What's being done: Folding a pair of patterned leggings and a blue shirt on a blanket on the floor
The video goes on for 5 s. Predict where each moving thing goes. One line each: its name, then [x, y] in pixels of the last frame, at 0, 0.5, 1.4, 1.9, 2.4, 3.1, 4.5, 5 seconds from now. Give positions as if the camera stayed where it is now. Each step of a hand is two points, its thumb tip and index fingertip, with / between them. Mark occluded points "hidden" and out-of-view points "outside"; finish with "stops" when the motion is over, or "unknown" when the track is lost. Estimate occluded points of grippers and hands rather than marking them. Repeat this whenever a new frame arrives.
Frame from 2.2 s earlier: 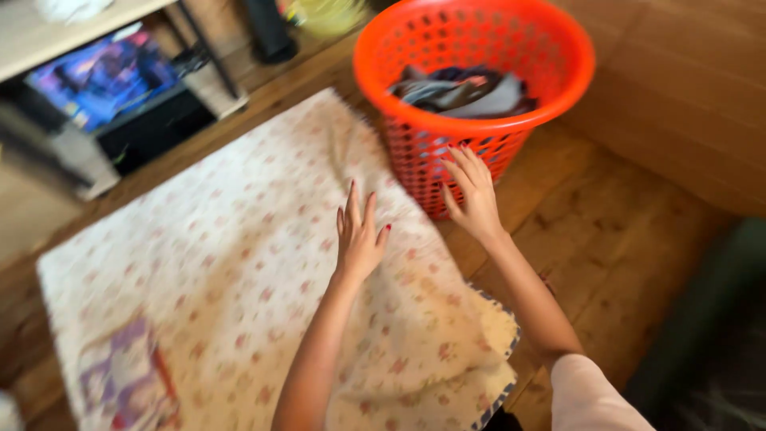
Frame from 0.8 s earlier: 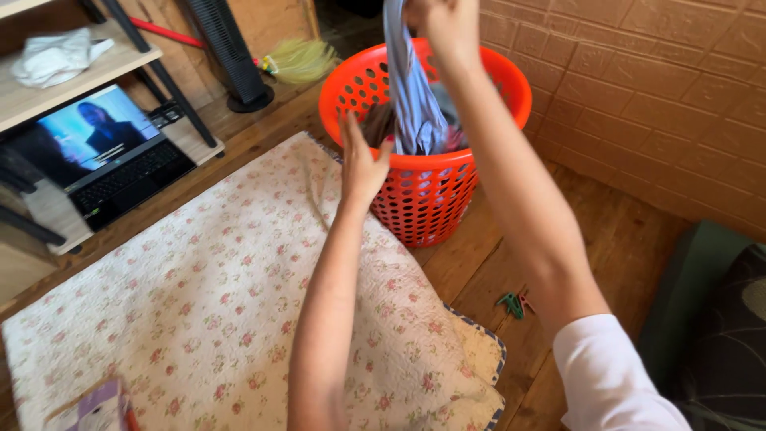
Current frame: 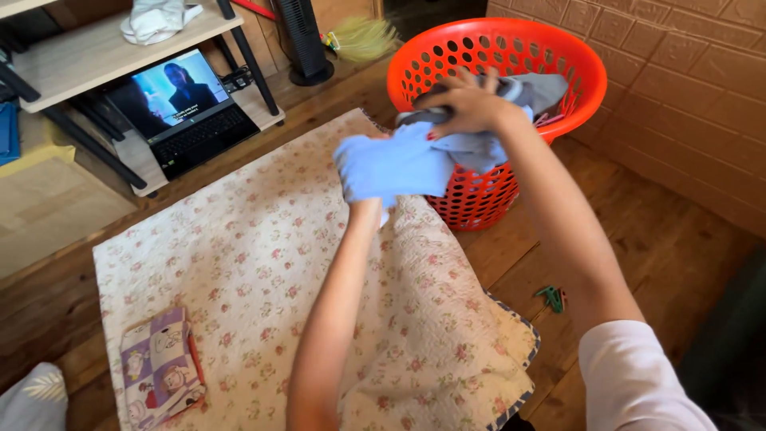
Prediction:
light blue shirt: [401, 164] [350, 222] [310, 329] [291, 333] [254, 294] [308, 329] [315, 357] [313, 333]
bunch of dark and gray clothes: [503, 102] [512, 102] [431, 118] [431, 118] [431, 118] hidden hidden hidden
left hand: [378, 121]/[374, 117] [285, 223]/[289, 212] [217, 330]/[233, 301] [185, 375]/[208, 331] [112, 312]/[118, 322] outside/[218, 430] [243, 420]/[235, 415] [312, 391]/[293, 374]
right hand: [432, 137]/[413, 109] [500, 86]/[530, 52] [298, 393]/[293, 352] [306, 356]/[297, 351] [321, 201]/[314, 193] [383, 310]/[370, 301] [375, 305]/[355, 285] [387, 335]/[367, 320]

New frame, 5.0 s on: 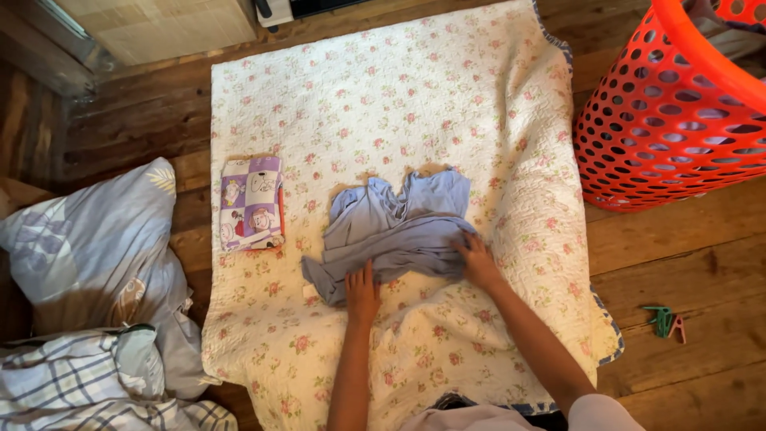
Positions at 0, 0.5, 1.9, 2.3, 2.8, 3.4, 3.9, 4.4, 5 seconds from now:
light blue shirt: [397, 233] [398, 240] [403, 242] [403, 241] [400, 239] [401, 238] [402, 245] [402, 258] [401, 254]
left hand: [379, 283]/[369, 261] [380, 281]/[376, 267] [376, 301]/[378, 274] [375, 298]/[365, 267] [357, 283]/[334, 260] [362, 277]/[357, 264] [330, 280]/[330, 276] [320, 267]/[311, 260] [395, 293]/[384, 305]
right hand: [466, 266]/[452, 244] [466, 260]/[460, 243] [418, 260]/[416, 251] [423, 239]/[424, 238] [431, 211]/[427, 211] [447, 233]/[456, 205] [469, 207]/[464, 203] [475, 208]/[470, 205] [436, 270]/[440, 269]

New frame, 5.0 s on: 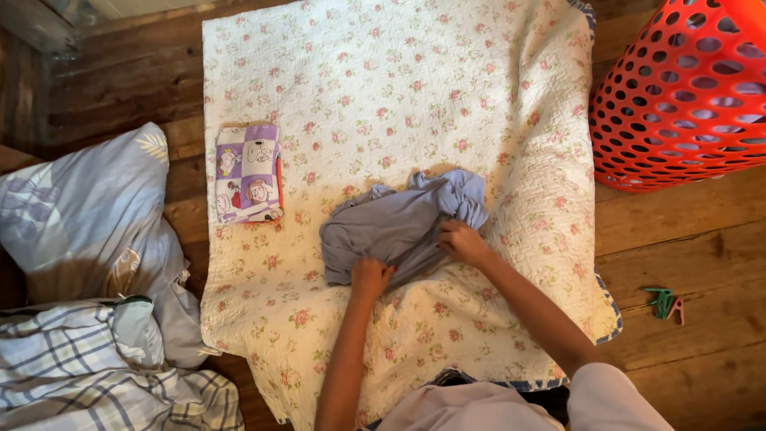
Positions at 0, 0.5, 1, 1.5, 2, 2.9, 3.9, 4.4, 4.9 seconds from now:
light blue shirt: [401, 227] [408, 220] [411, 221] [387, 221] [383, 223] [406, 214] [411, 211] stops
left hand: [394, 267]/[383, 278] [407, 250]/[403, 231] [356, 211]/[357, 211] [298, 237]/[281, 235] [366, 257]/[356, 245] [379, 248]/[364, 240] [382, 250]/[370, 246] [378, 243]/[379, 229] [397, 249]/[393, 225]
right hand: [436, 245]/[441, 244] [431, 258]/[433, 252] [455, 225]/[446, 222] [479, 214]/[481, 215] [433, 238]/[437, 232] [430, 225]/[427, 221] [419, 223]/[422, 220] [428, 235]/[424, 224] [425, 222]/[422, 217]

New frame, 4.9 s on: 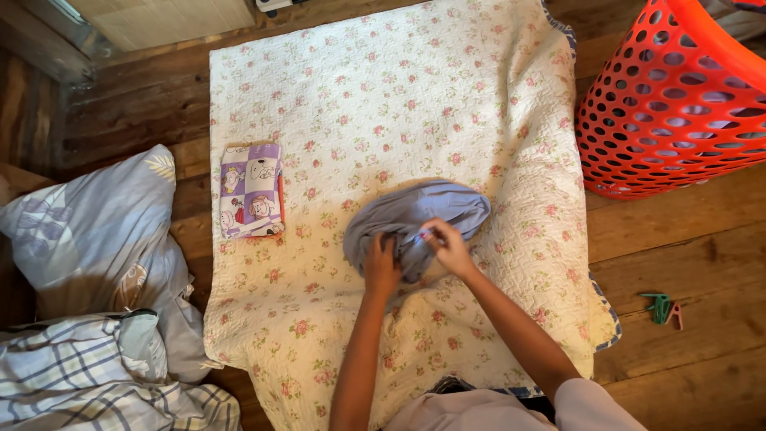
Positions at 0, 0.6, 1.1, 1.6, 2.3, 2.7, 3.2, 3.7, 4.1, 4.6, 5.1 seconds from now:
light blue shirt: [413, 223] [416, 222] [417, 226] [417, 228] [414, 230] [412, 235] [415, 238] [414, 242] [417, 250] [415, 251] [412, 265]
left hand: [397, 262]/[393, 239] [415, 250]/[411, 243] [401, 231]/[400, 223] [413, 248]/[406, 239] [386, 247]/[392, 227] [347, 269]/[360, 255] [396, 273]/[386, 253] [379, 248]/[379, 238] [382, 268]/[378, 265] [397, 267]/[396, 256] [385, 263]/[396, 251]
right hand: [423, 235]/[420, 230] [418, 236]/[418, 231] [411, 248]/[410, 234] [438, 217]/[436, 220] [425, 240]/[420, 226] [414, 271]/[409, 263] [420, 251]/[418, 246] [425, 218]/[432, 219] [425, 319]/[416, 317] [414, 261]/[417, 256] [417, 284]/[422, 287]

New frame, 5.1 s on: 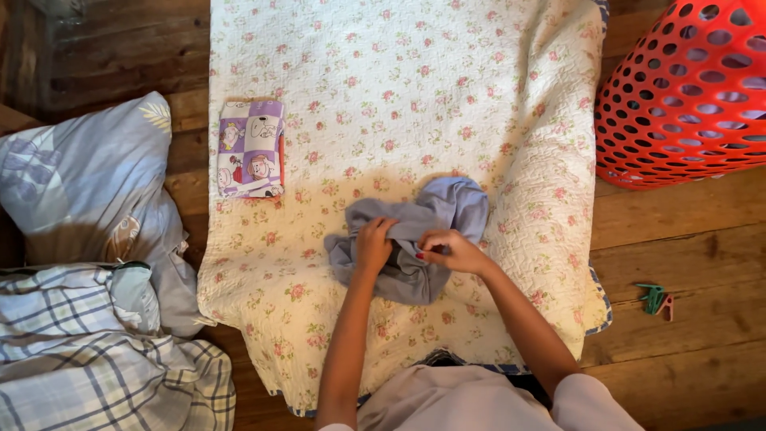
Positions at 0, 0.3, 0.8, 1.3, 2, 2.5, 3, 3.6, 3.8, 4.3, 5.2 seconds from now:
left hand: [385, 234]/[397, 222] [400, 239]/[398, 235] [372, 239]/[381, 230] [376, 191]/[377, 183] [396, 234]/[396, 233] [378, 246]/[377, 251] [398, 235]/[395, 231] [400, 206]/[398, 210] [397, 206]/[400, 211] [411, 222]/[392, 190] [426, 237]/[386, 206]
right hand: [418, 257]/[423, 260] [412, 245]/[410, 229] [423, 236]/[423, 234] [466, 173]/[464, 174] [436, 218]/[439, 214] [427, 224]/[419, 211] [421, 250]/[424, 252] [432, 227]/[437, 224] [428, 222]/[429, 220] [431, 211]/[430, 205] [446, 205]/[442, 190]

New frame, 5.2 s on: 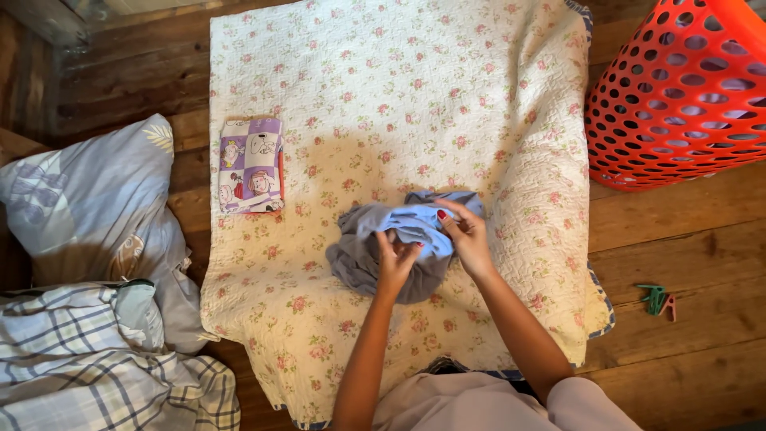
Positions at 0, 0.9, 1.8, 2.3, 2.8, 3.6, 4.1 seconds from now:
light blue shirt: [407, 242] [411, 239] [419, 232] [422, 233] [430, 204] [412, 199] [411, 147]
left hand: [424, 244]/[385, 215] [390, 238]/[384, 225] [379, 272]/[373, 264] [375, 269]/[372, 246] [354, 251]/[356, 232] [276, 212]/[280, 207] [293, 109]/[282, 103]
right hand: [442, 212]/[438, 197] [482, 188]/[489, 180] [529, 183]/[533, 177] [463, 187]/[462, 185] [565, 133]/[561, 130] [537, 120]/[539, 118] [621, 37]/[625, 37]

